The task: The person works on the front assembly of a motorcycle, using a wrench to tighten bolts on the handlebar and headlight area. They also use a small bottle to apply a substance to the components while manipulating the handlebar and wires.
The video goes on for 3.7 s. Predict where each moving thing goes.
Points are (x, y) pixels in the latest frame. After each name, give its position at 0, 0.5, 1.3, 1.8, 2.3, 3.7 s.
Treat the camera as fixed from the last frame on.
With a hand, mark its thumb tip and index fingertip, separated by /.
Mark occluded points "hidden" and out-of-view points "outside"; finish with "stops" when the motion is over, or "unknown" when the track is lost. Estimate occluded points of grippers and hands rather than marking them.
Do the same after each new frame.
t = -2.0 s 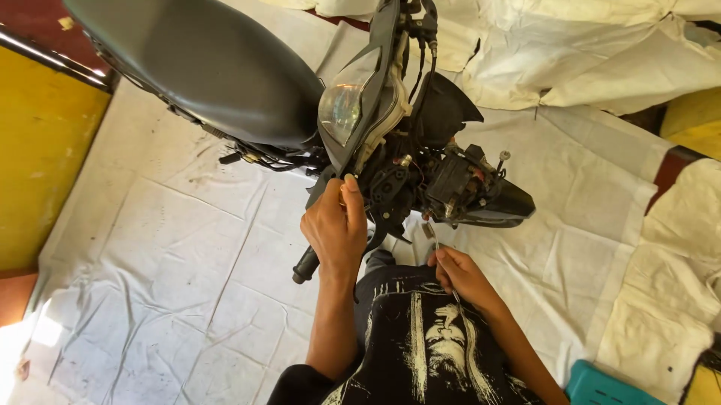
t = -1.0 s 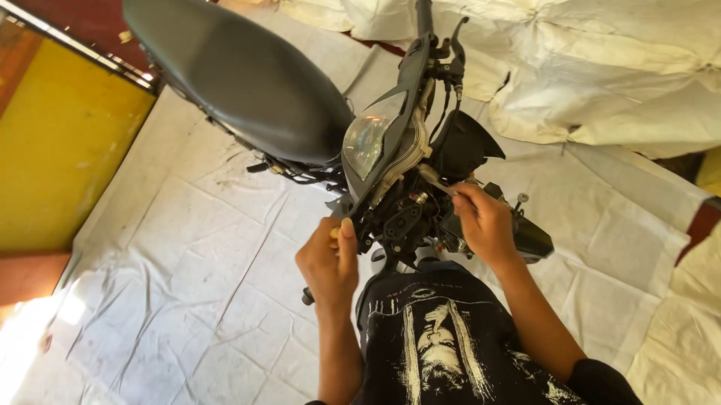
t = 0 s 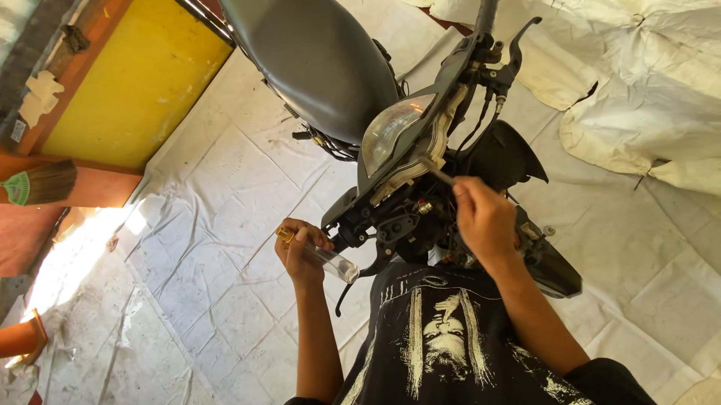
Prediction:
small metal wire brush: (446, 179) (433, 188) (459, 159) (444, 181) (461, 155) (462, 161)
left hand: (300, 232)/(304, 232) (309, 232)/(310, 230) (315, 229)/(316, 234) (316, 229)/(319, 235) (313, 232)/(317, 238) (313, 234)/(315, 241)
right hand: (459, 184)/(454, 187) (446, 192)/(442, 193) (477, 171)/(479, 170) (463, 189)/(460, 186) (475, 159)/(466, 170) (471, 171)/(458, 177)

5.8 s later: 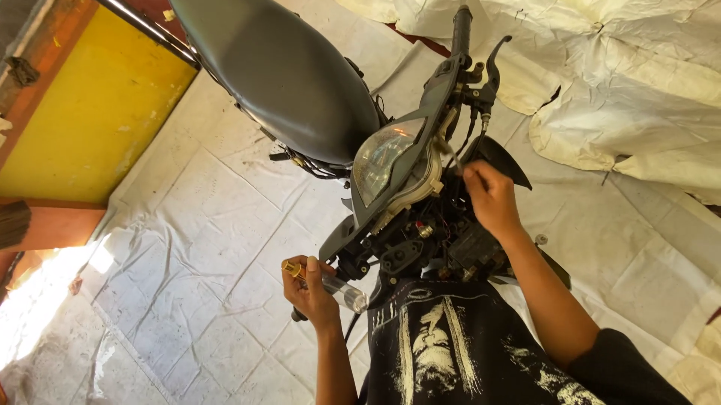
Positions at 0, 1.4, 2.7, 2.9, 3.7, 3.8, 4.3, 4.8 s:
small metal wire brush: (457, 164) (421, 183) (458, 138) (458, 145) (463, 165) (462, 144) (457, 148) (457, 153)
right hand: (467, 169)/(458, 181) (424, 172)/(439, 170) (468, 133)/(481, 135) (466, 134)/(476, 137) (470, 149)/(476, 153) (473, 140)/(481, 144) (469, 132)/(476, 132) (467, 141)/(474, 139)

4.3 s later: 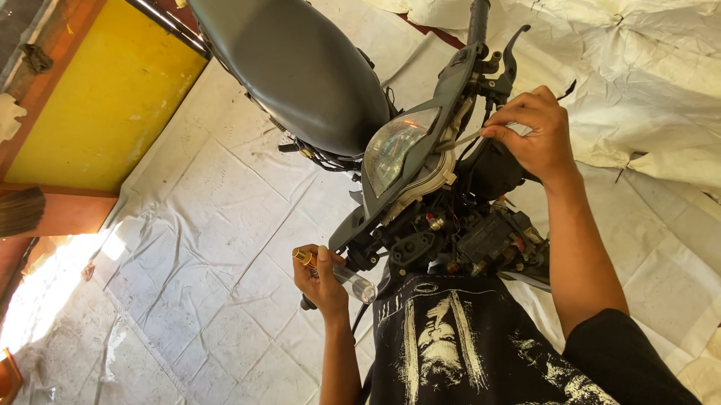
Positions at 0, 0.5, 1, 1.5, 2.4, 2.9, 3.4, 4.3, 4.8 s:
small metal wire brush: (467, 139) (468, 145) (472, 161) (465, 162) (465, 166) (463, 175) (467, 173) (473, 164) (467, 169)
right hand: (480, 124)/(488, 124) (478, 132)/(485, 131) (477, 156)/(480, 160) (473, 170)/(468, 172) (471, 181)/(466, 182) (474, 177)/(469, 185) (478, 176)/(475, 186) (486, 165)/(485, 175) (480, 167)/(479, 175)

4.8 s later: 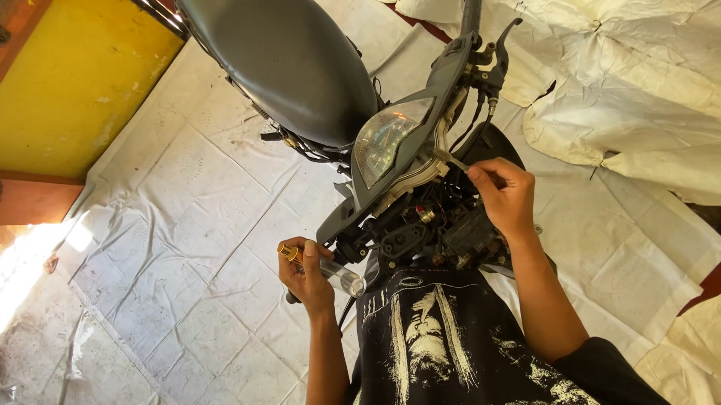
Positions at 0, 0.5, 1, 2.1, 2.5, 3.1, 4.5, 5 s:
small metal wire brush: (460, 164) (462, 170) (453, 182) (454, 188) (448, 191) (444, 191) (458, 178) (453, 178)
right hand: (472, 163)/(471, 171) (467, 170)/(468, 179) (465, 182)/(469, 185) (465, 192)/(460, 196) (462, 192)/(458, 195) (460, 191)/(455, 195) (464, 188)/(454, 194) (459, 187)/(448, 196)

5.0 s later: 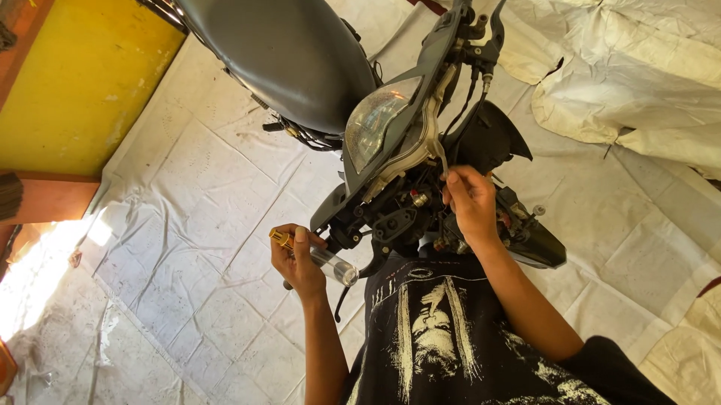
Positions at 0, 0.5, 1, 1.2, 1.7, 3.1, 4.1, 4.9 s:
small metal wire brush: (445, 165) (444, 169) (444, 167) (450, 160) (464, 137) (461, 122) stops
right hand: (451, 175)/(441, 184) (455, 172)/(446, 180) (455, 173)/(446, 180) (460, 167)/(451, 175) (477, 135)/(476, 147) (469, 98)/(484, 117) (472, 95)/(487, 115) (466, 100)/(476, 119)

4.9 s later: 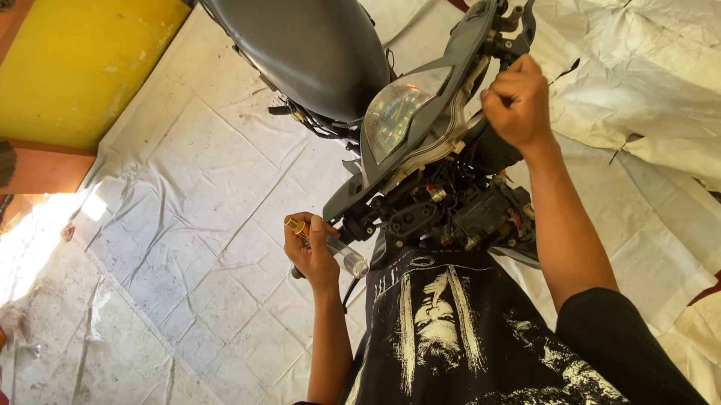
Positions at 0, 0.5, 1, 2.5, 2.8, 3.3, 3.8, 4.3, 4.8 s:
small metal wire brush: (478, 118) (476, 123) (480, 118) (480, 114) (483, 113) (487, 90) (497, 95) (492, 109) (519, 152)
clear spray bottle with gold cap: (332, 245) (332, 246) (330, 246) (318, 247) (309, 249) (305, 246) (305, 245) (309, 249) (355, 234)
left hand: (316, 221)/(317, 220) (315, 220)/(317, 219) (316, 219)/(320, 225) (313, 220)/(311, 222) (307, 221)/(306, 226) (305, 220)/(305, 225) (306, 220)/(304, 225) (312, 224)/(311, 220) (364, 220)/(371, 205)
right hand: (486, 95)/(494, 116) (483, 100)/(497, 122) (482, 95)/(505, 121) (482, 83)/(505, 97) (483, 82)/(511, 96) (479, 61)/(516, 82) (486, 62)/(527, 80) (494, 87)/(511, 117) (528, 124)/(523, 156)

